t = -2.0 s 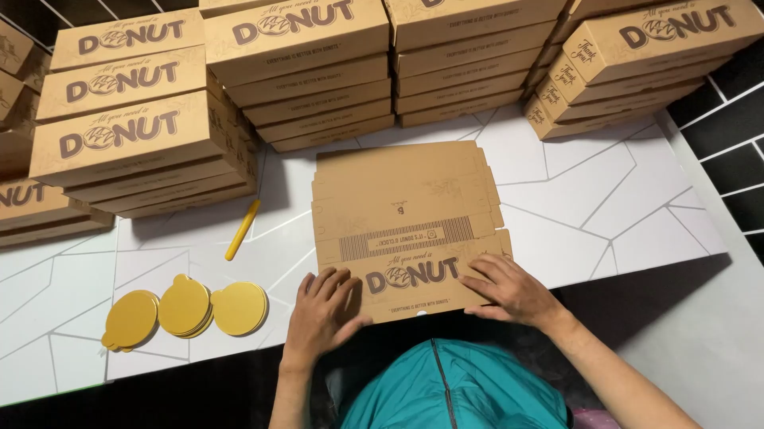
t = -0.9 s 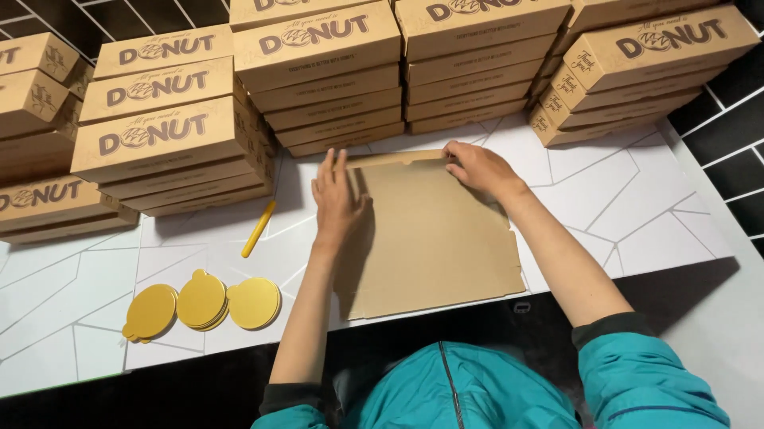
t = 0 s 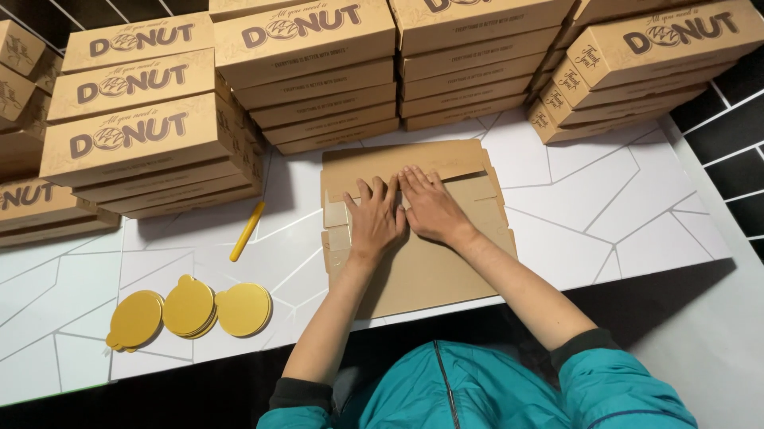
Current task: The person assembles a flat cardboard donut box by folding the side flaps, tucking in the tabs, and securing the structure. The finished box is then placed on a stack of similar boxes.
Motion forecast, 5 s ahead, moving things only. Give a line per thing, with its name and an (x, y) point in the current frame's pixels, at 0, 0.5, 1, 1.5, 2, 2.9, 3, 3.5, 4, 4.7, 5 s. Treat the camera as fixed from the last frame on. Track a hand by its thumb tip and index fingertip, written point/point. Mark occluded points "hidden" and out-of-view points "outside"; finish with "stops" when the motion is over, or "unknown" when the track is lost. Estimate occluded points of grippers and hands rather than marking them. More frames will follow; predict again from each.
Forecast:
left hand: (399, 212)/(394, 178) (371, 206)/(352, 185) (349, 211)/(344, 183) (383, 208)/(380, 179) (339, 208)/(328, 183) (422, 249)/(401, 231) (423, 253)/(399, 249) (402, 284)/(395, 273) (403, 242)/(395, 212) (378, 238)/(361, 214) (367, 243)/(366, 212)
right hand: (410, 210)/(397, 178) (446, 192)/(458, 165) (451, 193)/(452, 161) (415, 199)/(412, 171) (460, 195)/(459, 166) (420, 204)/(404, 182) (421, 224)/(410, 200) (403, 253)/(408, 225) (413, 237)/(409, 227) (420, 224)/(426, 201) (435, 230)/(428, 203)

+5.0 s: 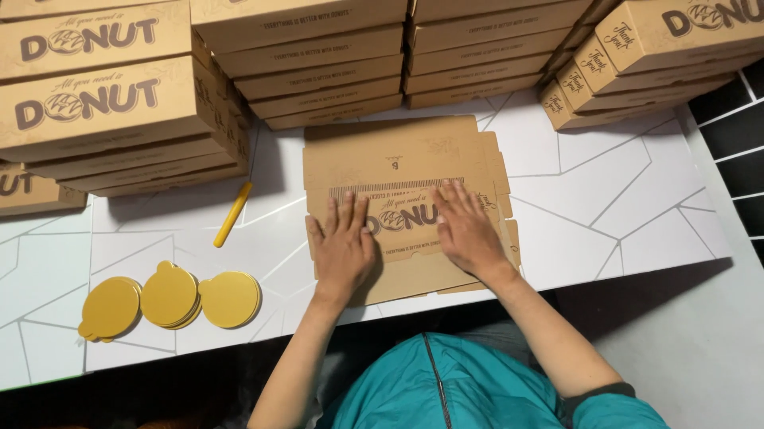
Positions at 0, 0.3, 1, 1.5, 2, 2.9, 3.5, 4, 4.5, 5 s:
flat cardboard donut box blank: (412, 242) (411, 242) (426, 234) (426, 228) (419, 231) (428, 217) (428, 203) (427, 192) (425, 197) (425, 200)
left hand: (363, 232)/(363, 197) (336, 229)/(316, 202) (339, 231)/(325, 200) (398, 222)/(383, 186) (369, 223)/(342, 186) (347, 184)/(311, 145) (418, 279)/(416, 259) (404, 256)/(414, 246) (393, 272)/(398, 270) (391, 272)/(405, 259)
right hand: (438, 220)/(431, 190) (470, 214)/(472, 185) (449, 210)/(461, 178) (410, 220)/(408, 181) (453, 237)/(476, 171) (457, 203)/(466, 176) (441, 269)/(438, 254) (438, 258)/(438, 241) (471, 271)/(466, 261) (473, 270)/(464, 254)

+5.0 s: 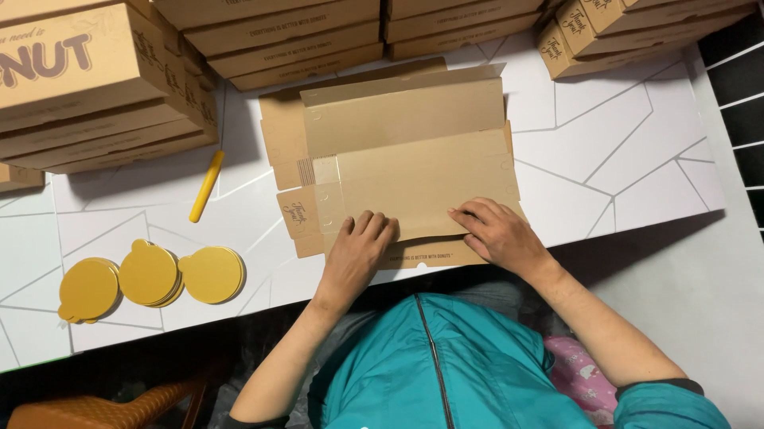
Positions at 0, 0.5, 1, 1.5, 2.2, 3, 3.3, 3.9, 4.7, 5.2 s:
flat cardboard donut box blank: (412, 161) (407, 146) (405, 142) (408, 143) (406, 145) (405, 144) (403, 145) (407, 173) (409, 148) (404, 151)
left hand: (379, 239)/(392, 225) (365, 215)/(378, 207) (387, 220)/(410, 207) (393, 247)/(390, 207) (372, 248)/(372, 211) (326, 253)/(316, 224) (360, 248)/(339, 185) (333, 220)/(349, 209) (340, 190)/(318, 177) (353, 194)/(362, 181)
right hand: (463, 233)/(453, 217) (460, 204)/(460, 198) (458, 191)/(446, 170) (442, 230)/(442, 191) (452, 239)/(446, 198) (493, 233)/(489, 200) (481, 215)/(486, 178) (519, 227)/(512, 227) (489, 166)/(505, 169) (443, 192)/(430, 165)

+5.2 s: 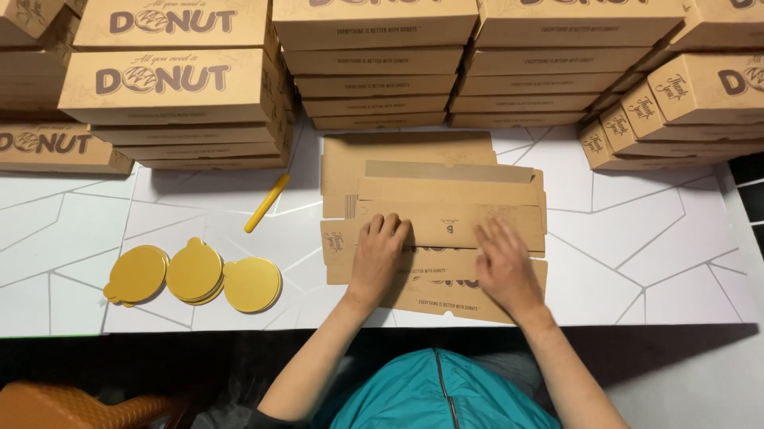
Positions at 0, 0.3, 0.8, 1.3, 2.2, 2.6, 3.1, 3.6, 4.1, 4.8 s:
flat cardboard donut box blank: (451, 209) (452, 208) (453, 210) (450, 208) (449, 207) (450, 205) (452, 206) (450, 208) (455, 210) (451, 246)
left hand: (397, 238)/(407, 227) (424, 276)/(423, 236) (377, 273)/(375, 241) (395, 246)/(336, 214) (447, 261)/(450, 228) (426, 257)/(413, 223) (406, 265)/(401, 230) (393, 277)/(394, 243) (378, 254)/(358, 236) (359, 253)/(362, 246)
right hand: (481, 252)/(473, 226) (432, 274)/(423, 239) (510, 267)/(517, 235) (502, 250)/(539, 226) (454, 265)/(451, 230) (490, 252)/(505, 221) (488, 265)/(503, 231) (482, 268)/(488, 232) (532, 245)/(554, 219) (551, 255)/(532, 243)

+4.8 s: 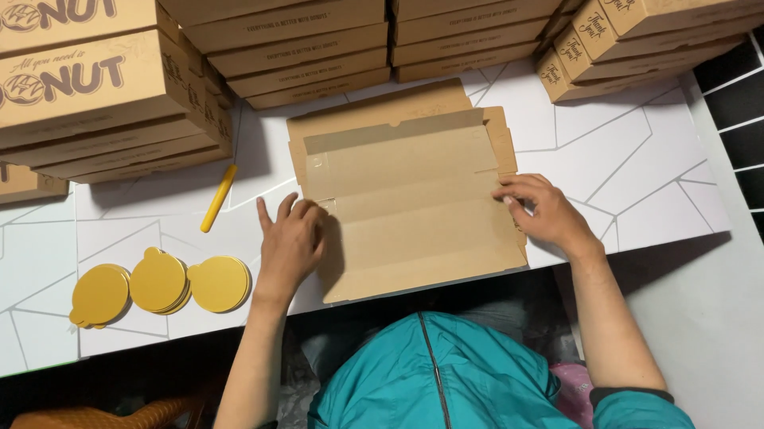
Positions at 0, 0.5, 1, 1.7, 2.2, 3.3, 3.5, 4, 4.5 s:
left hand: (321, 232)/(324, 224) (451, 146)/(449, 119) (442, 154)/(450, 119) (446, 155)/(445, 120) (448, 164)/(454, 143) (453, 169)/(453, 147) stops
right hand: (513, 201)/(493, 191) (481, 131)/(478, 114) (472, 134)/(460, 111) (467, 145)/(460, 122) (494, 163)/(493, 141) (469, 193)/(466, 165) (486, 197)/(475, 182) (496, 193)/(503, 173) (465, 177)/(463, 150)

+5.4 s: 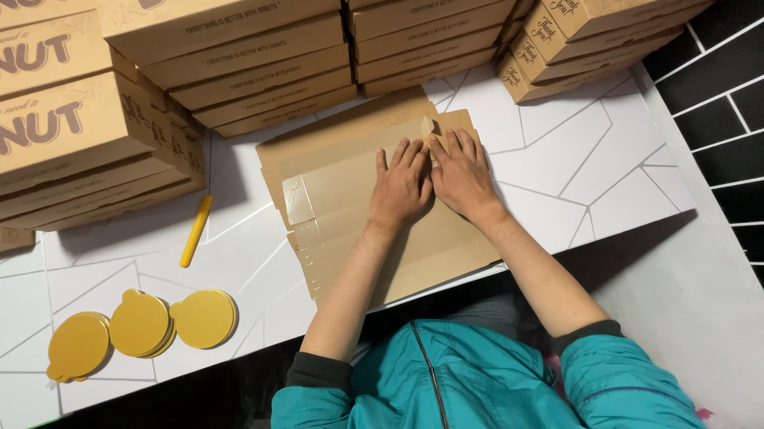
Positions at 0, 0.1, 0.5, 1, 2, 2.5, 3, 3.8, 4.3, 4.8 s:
left hand: (428, 180)/(428, 150) (427, 180)/(428, 149) (425, 185)/(423, 151) (435, 200)/(428, 168) (433, 191)/(426, 168) (433, 189)/(427, 166) (429, 212)/(427, 167) (435, 224)/(435, 195) (453, 226)/(449, 202) (450, 227)/(447, 202)
right hand: (436, 167)/(432, 141) (441, 183)/(436, 156) (478, 196)/(480, 178) (470, 196)/(473, 178) (456, 213)/(447, 186) (458, 212)/(449, 188) (495, 214)/(492, 193) (454, 246)/(449, 211) (457, 224)/(454, 194) (465, 246)/(463, 216)

